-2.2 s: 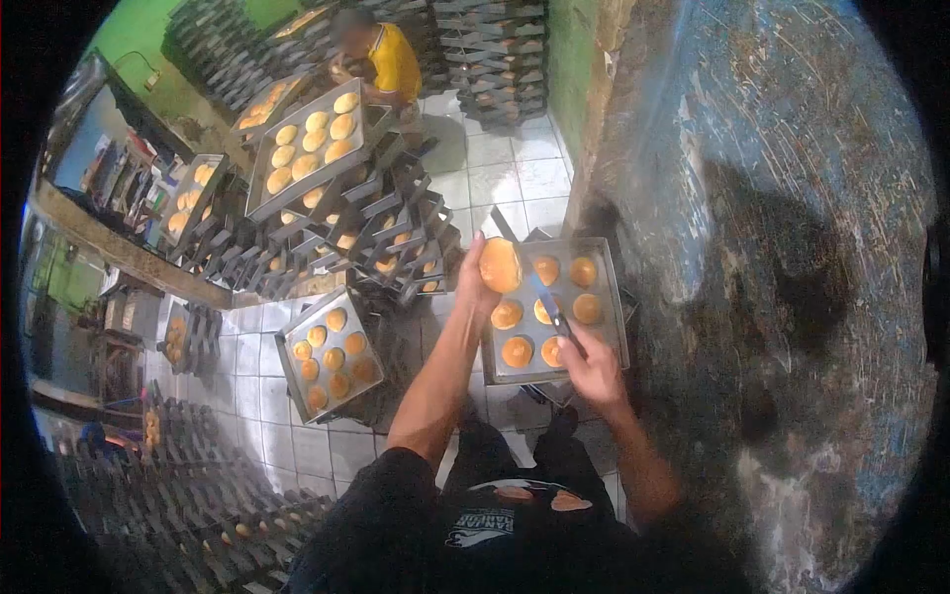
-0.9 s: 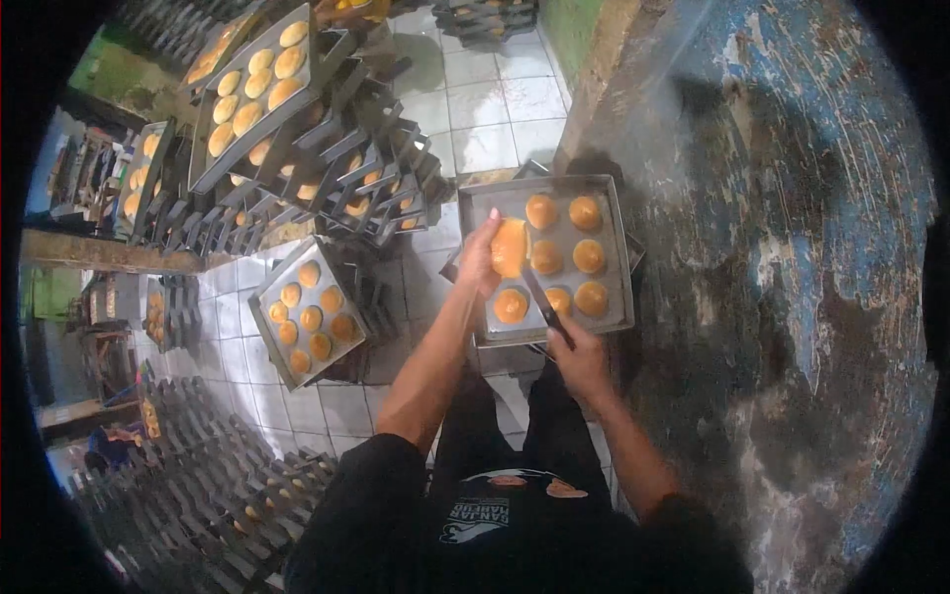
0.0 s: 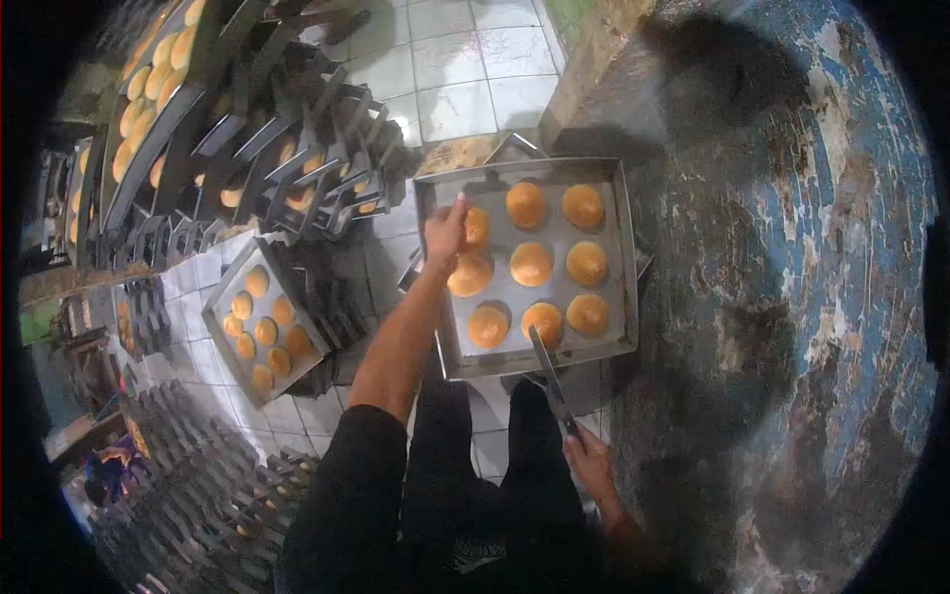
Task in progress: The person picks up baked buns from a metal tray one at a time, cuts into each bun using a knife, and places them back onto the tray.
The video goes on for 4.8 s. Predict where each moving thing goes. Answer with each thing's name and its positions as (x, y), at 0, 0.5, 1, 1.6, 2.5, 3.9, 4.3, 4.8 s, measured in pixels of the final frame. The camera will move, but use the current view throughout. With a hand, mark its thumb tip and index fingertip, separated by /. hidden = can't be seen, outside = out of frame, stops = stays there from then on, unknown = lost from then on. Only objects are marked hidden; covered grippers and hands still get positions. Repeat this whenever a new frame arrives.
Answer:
long knife with black handle: (554, 386) (593, 378) (617, 310) (559, 480) (612, 438) (567, 372) (595, 378) (614, 317)
round golden bun: (527, 205) (533, 207) (516, 229) (457, 328) (546, 339) (517, 221) (507, 203) (507, 203)
left hand: (458, 198)/(462, 214) (549, 207)/(526, 184) (486, 209)/(509, 196) (339, 323)/(440, 288) (525, 337)/(559, 315) (496, 191)/(512, 198) (533, 226)/(513, 209) (560, 278)/(539, 259)
right hand: (569, 437)/(571, 422) (600, 432)/(602, 417) (617, 408)/(623, 374) (577, 552)/(587, 497) (606, 516)/(623, 465) (578, 429)/(582, 411) (598, 430)/(600, 415) (617, 393)/(618, 370)

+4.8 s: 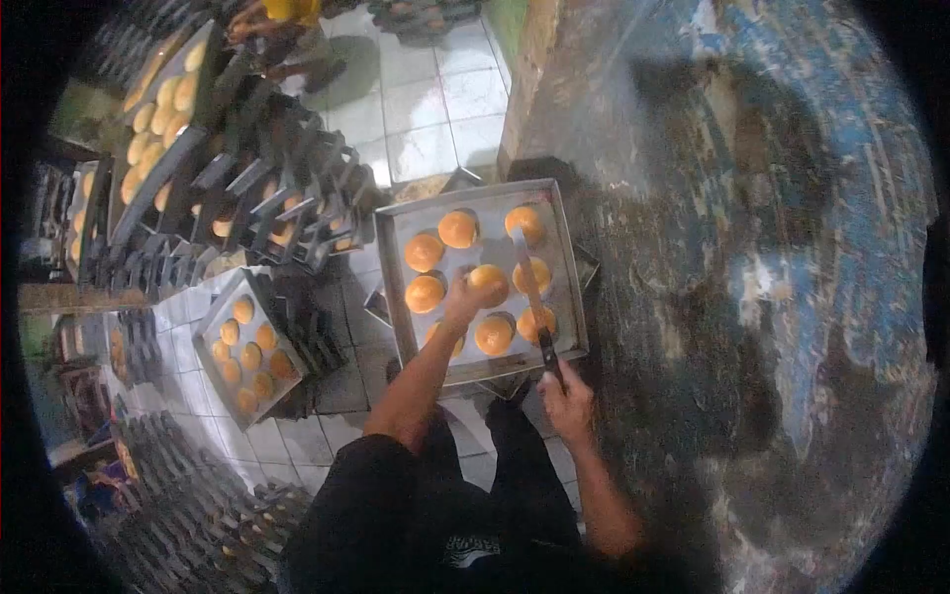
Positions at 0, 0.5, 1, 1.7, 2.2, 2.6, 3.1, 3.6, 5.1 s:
long knife with black handle: (537, 309) (444, 317) (460, 328) (504, 303) (501, 338) (497, 338) (494, 329) (536, 395) (505, 345)
round golden bun: (485, 285) (390, 247) (417, 288) (473, 298) (457, 275) (461, 275) (477, 285) (473, 271) (465, 271)
round golden bun: (531, 276) (531, 276) (531, 276) (531, 276) (531, 276) (531, 276) (531, 276) (531, 276) (439, 270)
left hand: (498, 286)/(481, 272) (321, 225)/(372, 212) (347, 254)/(399, 246) (431, 255)/(463, 249) (443, 230)/(458, 231) (443, 232)/(464, 236) (446, 249)/(469, 252) (462, 242)/(467, 251) (390, 227)/(437, 226)
right hand: (547, 377)/(548, 358) (485, 428)/(488, 380) (497, 445)/(506, 399) (520, 419)/(523, 380) (522, 415)/(527, 377) (511, 401)/(521, 370) (509, 378)/(513, 356) (547, 438)/(549, 429) (528, 442)/(541, 402)

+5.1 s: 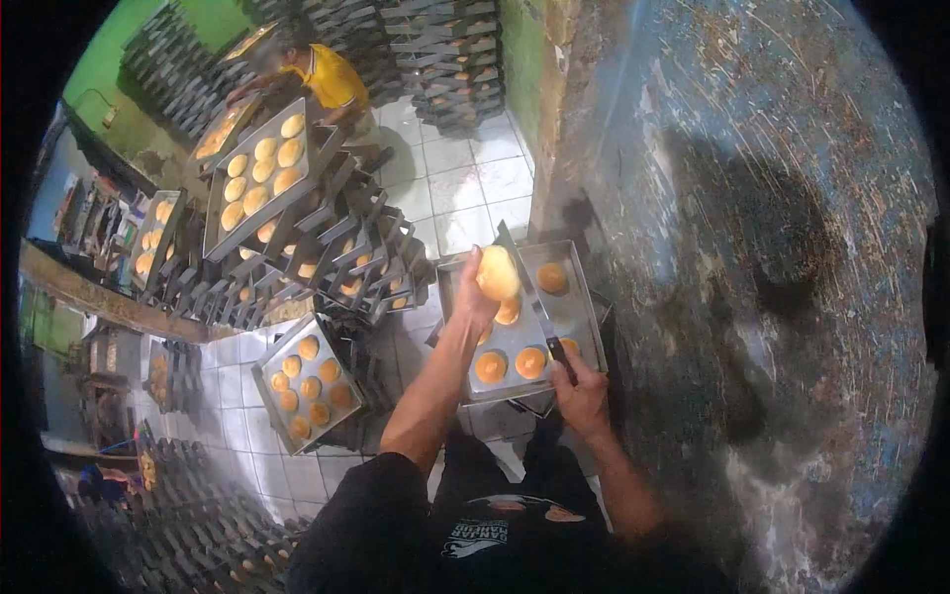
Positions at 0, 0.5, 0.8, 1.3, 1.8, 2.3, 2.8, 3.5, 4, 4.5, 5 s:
long knife with black handle: (537, 301) (543, 308) (547, 309) (545, 310) (549, 304) (548, 300) (551, 315) (554, 335) (588, 411) (602, 396) (597, 335)
round golden bun: (497, 275) (501, 274) (505, 271) (504, 274) (527, 299) (537, 308) (537, 307) (546, 315) stops
round golden bun: (567, 350) (567, 350) (567, 350) (567, 350) (567, 350) (567, 350) (567, 350) (567, 350) (567, 350) (568, 352) (552, 314)
left hand: (470, 248)/(496, 250) (471, 246)/(499, 248) (475, 244)/(501, 246) (486, 249)/(506, 250) (512, 267)/(521, 268) (527, 280)/(533, 282) (528, 279)/(537, 281) (522, 286)/(542, 292) (542, 288)/(544, 297) (573, 354)/(565, 339) (541, 300)/(552, 297)
right hand: (555, 365)/(561, 339) (561, 371)/(567, 346) (565, 377)/(572, 351) (567, 370)/(570, 346) (565, 364)/(567, 343) (563, 353)/(569, 333) (565, 362)/(571, 342) (564, 368)/(568, 357) (596, 442)/(599, 435) (606, 429)/(608, 423) (601, 372)/(602, 360)

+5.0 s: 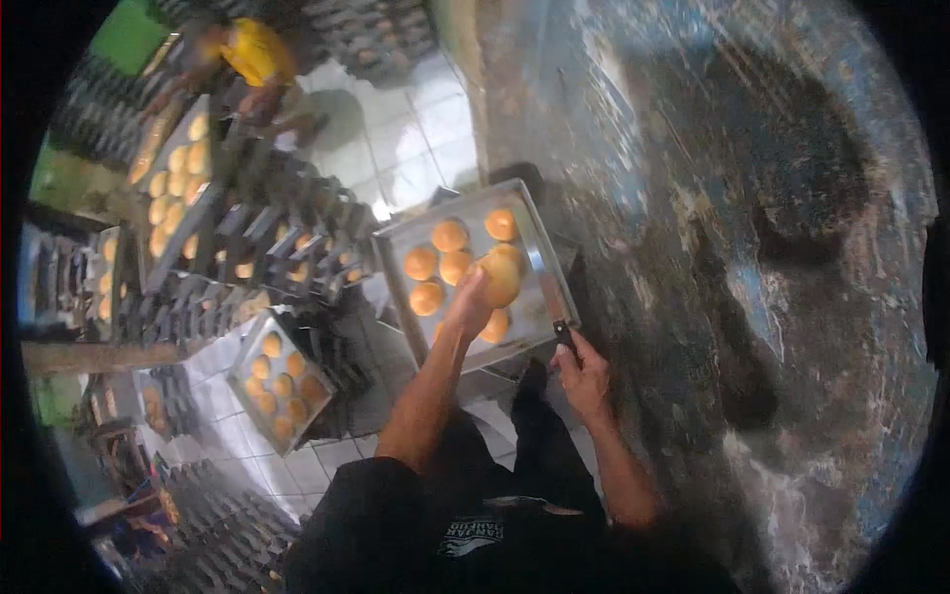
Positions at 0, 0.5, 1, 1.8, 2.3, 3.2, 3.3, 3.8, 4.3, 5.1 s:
long knife with black handle: (552, 301) (443, 296) (469, 302) (511, 323) (519, 307) (531, 314) (546, 344) (573, 385) (567, 369) (577, 356)
round golden bun: (497, 278) (394, 247) (421, 260) (466, 275) (502, 282) (532, 302) (527, 303) (534, 307) stops
left hand: (478, 266)/(495, 257) (349, 233)/(384, 216) (396, 239)/(423, 226) (464, 255)/(475, 240) (491, 257)/(500, 250) (521, 280)/(525, 279) (519, 283)/(522, 283) (511, 298)/(500, 287) (499, 325)/(483, 301) (522, 229)/(500, 211)
right hand: (562, 349)/(563, 331) (478, 379)/(484, 341) (500, 375)/(506, 339) (529, 386)/(538, 353) (535, 359)/(539, 333) (545, 360)/(549, 347) (557, 383)/(560, 373) (585, 429)/(588, 422) (578, 412)/(579, 403) (584, 401)/(587, 393)

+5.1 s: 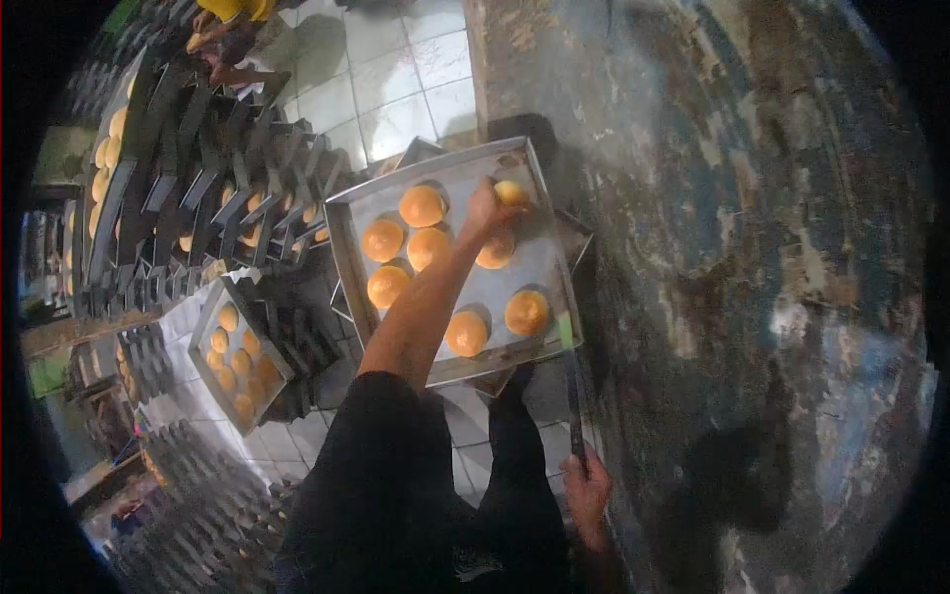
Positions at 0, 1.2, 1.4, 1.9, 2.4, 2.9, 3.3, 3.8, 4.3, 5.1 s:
long knife with black handle: (573, 395) (214, 490) (194, 469) (256, 493) (239, 434) (262, 443) (340, 403) (441, 375) (537, 404) (495, 404)
square metal baking tray: (453, 260) (453, 260) (453, 260) (453, 260) (453, 260) (453, 260) (453, 260) (453, 260) (453, 260) (430, 279)
round golden bun: (383, 239) (383, 239) (383, 239) (383, 239) (383, 239) (383, 239) (383, 239) (383, 239) (383, 239) (369, 260)
round golden bun: (422, 206) (422, 206) (422, 206) (422, 206) (422, 206) (422, 206) (422, 206) (422, 206) (422, 206) (381, 233)
round golden bun: (494, 247) (494, 247) (494, 247) (494, 247) (494, 247) (494, 247) (494, 247) (494, 247) (494, 247) (468, 256)
round golden bun: (508, 198) (165, 364) (172, 390) (177, 407) (249, 406) (257, 386) (306, 346) (400, 290) (479, 211) (455, 215)
left hand: (522, 207)/(493, 178) (115, 331)/(143, 307) (116, 357)/(148, 328) (131, 375)/(152, 354) (182, 364)/(201, 341) (209, 351)/(226, 346) (268, 306)/(285, 298) (367, 252)/(392, 253) (431, 188)/(445, 194) (355, 364)/(365, 371)
right hand: (573, 458)/(579, 443) (320, 590)/(311, 548) (310, 585)/(307, 535) (347, 585)/(344, 541) (332, 546)/(330, 496) (349, 541)/(342, 492) (397, 492)/(406, 450) (462, 425)/(469, 392) (549, 461)/(557, 443) (515, 459)/(521, 432)

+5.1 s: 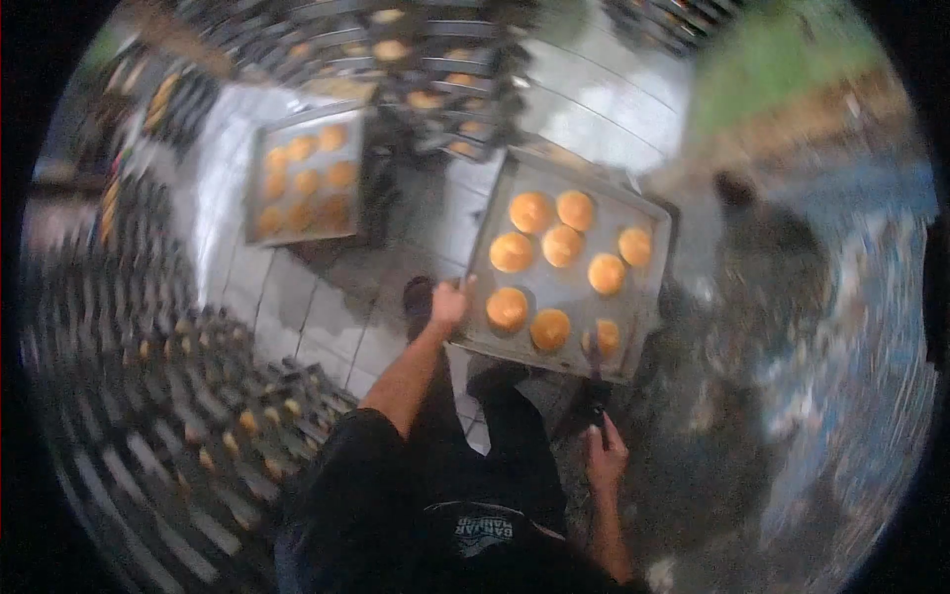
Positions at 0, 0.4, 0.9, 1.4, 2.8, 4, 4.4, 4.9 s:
long knife with black handle: (597, 383) (450, 308) (386, 276) (494, 324) (642, 390) (665, 421) (682, 413) (677, 410)
square metal baking tray: (564, 264) (360, 232) (315, 179) (296, 179) stops
round golden bun: (530, 212) (295, 214) (260, 188) (271, 158) stops
round golden bun: (574, 209) (319, 180) (271, 156) (255, 190) stops
round golden bun: (561, 245) (337, 216) (285, 177) stops
round golden bun: (606, 273) (385, 200) (316, 149) (267, 212) stops
round golden bun: (600, 339) (435, 258) (364, 176) (314, 206) stops
round golden bun: (549, 330) (380, 288) (334, 216) (345, 171) stops
round golden bun: (634, 247) (394, 153) (315, 117) (288, 231) stops
round golden bun: hidden (549, 331) (549, 331) (549, 331) (588, 245) (645, 332) (653, 360) (649, 354)
left hand: (471, 277)/(460, 288) (287, 300)/(294, 310) (265, 245)/(269, 255) (465, 261)/(465, 250) (563, 183)/(613, 198) (684, 301)/(689, 282) (689, 330)/(695, 312) (683, 334)/(679, 320)
right hand: (588, 429)/(596, 413) (466, 376)/(479, 356) (396, 321)/(410, 307) (484, 383)/(493, 372) (592, 490)/(611, 446) (618, 501)/(644, 464) (632, 495)/(650, 457) (632, 489)/(648, 455)

